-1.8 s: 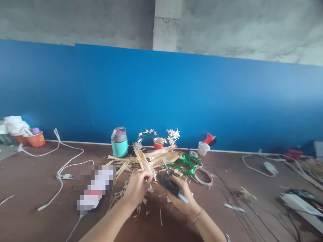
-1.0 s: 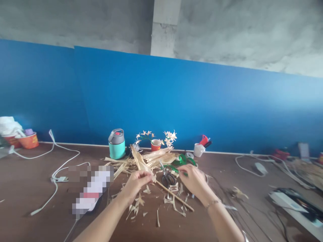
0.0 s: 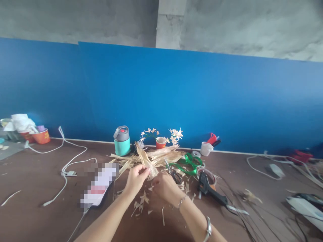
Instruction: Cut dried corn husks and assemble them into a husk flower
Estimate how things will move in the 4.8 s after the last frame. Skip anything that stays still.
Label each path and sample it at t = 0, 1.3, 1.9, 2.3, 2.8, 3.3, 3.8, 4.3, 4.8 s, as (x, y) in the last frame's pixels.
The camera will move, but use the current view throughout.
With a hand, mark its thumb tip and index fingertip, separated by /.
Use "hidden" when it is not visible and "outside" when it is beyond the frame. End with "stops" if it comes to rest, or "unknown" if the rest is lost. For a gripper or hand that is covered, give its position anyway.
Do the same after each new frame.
left hand: (151, 168)/(150, 174) (151, 167)/(152, 171) (152, 168)/(153, 171) (149, 166)/(149, 168) (149, 166)/(150, 167) (155, 170)/(153, 174) (153, 169)/(152, 171) stops
right hand: (157, 187)/(152, 186) (158, 168)/(158, 166) (156, 174)/(156, 172) (156, 172)/(155, 170) (158, 169)/(157, 170) (159, 168)/(158, 169) (156, 173)/(156, 174) (155, 174)/(154, 166) (153, 170)/(153, 170)

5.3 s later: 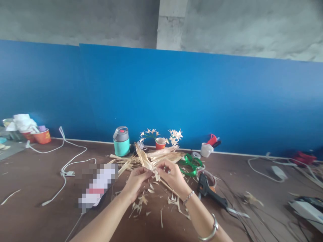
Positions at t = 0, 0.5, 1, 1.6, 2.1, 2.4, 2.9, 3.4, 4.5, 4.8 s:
left hand: (153, 172)/(151, 176) (155, 176)/(154, 181) (155, 177)/(155, 181) (156, 176)/(155, 180) (157, 176)/(155, 181) (155, 176)/(155, 180) (154, 172)/(153, 176) (157, 175)/(155, 179) (156, 174)/(153, 172) (156, 175)/(153, 173)

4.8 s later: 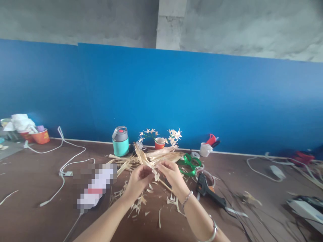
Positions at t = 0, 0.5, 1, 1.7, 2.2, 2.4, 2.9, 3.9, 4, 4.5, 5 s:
black hot glue gun: (207, 190) (207, 190) (207, 190) (207, 190) (207, 190) (207, 190) (202, 185) (167, 180) stops
left hand: (155, 175)/(152, 172) (150, 169)/(149, 174) (151, 172)/(152, 169) (151, 173)/(152, 172) (152, 172)/(153, 173) stops
right hand: (158, 165)/(158, 170) (161, 161)/(162, 167) (156, 164)/(156, 170) (155, 165)/(156, 170) (155, 165)/(156, 170) (157, 163)/(157, 169) (210, 191)/(208, 183) (164, 182)/(164, 185) stops

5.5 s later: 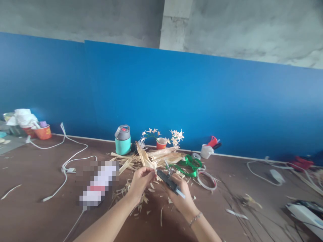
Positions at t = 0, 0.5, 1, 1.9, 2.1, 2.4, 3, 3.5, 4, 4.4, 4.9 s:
black hot glue gun: (169, 182) (169, 182) (169, 182) (169, 182) (172, 182) (176, 182) (205, 185) (209, 191) stops
left hand: (156, 171)/(155, 174) (156, 172)/(155, 174) (156, 172)/(155, 174) (156, 172)/(155, 174) (156, 172)/(156, 174) (154, 177)/(156, 180) (145, 163)/(146, 165) (147, 164)/(147, 166) (148, 166)/(148, 168) (152, 171)/(152, 173) (152, 172)/(154, 175)

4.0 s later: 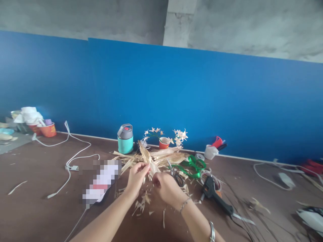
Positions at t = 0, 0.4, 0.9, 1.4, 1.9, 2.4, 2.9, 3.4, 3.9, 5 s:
left hand: (151, 166)/(151, 167) (155, 171)/(155, 173) (155, 173)/(156, 175) (156, 173)/(156, 176) (156, 173)/(156, 176) (155, 172)/(155, 174) (154, 174)/(156, 175) (154, 173)/(155, 174) stops
right hand: (159, 184)/(154, 184) (161, 170)/(156, 171) (161, 170)/(156, 172) (161, 170)/(157, 172) (161, 170)/(157, 172) (162, 168)/(158, 168) (162, 167)/(162, 172) stops

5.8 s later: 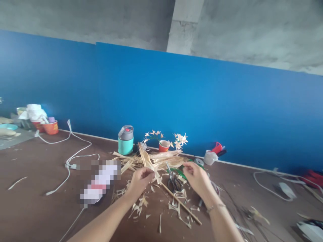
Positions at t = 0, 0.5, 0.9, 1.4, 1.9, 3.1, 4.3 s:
black hot glue gun: (209, 196) (207, 195) (208, 175) (167, 186) stops
right hand: (185, 170)/(182, 167) (217, 208)/(212, 194) (202, 179)/(203, 176) (165, 187)/(164, 187) (164, 186)/(163, 187) (167, 188)/(163, 188) (167, 188)/(163, 188)

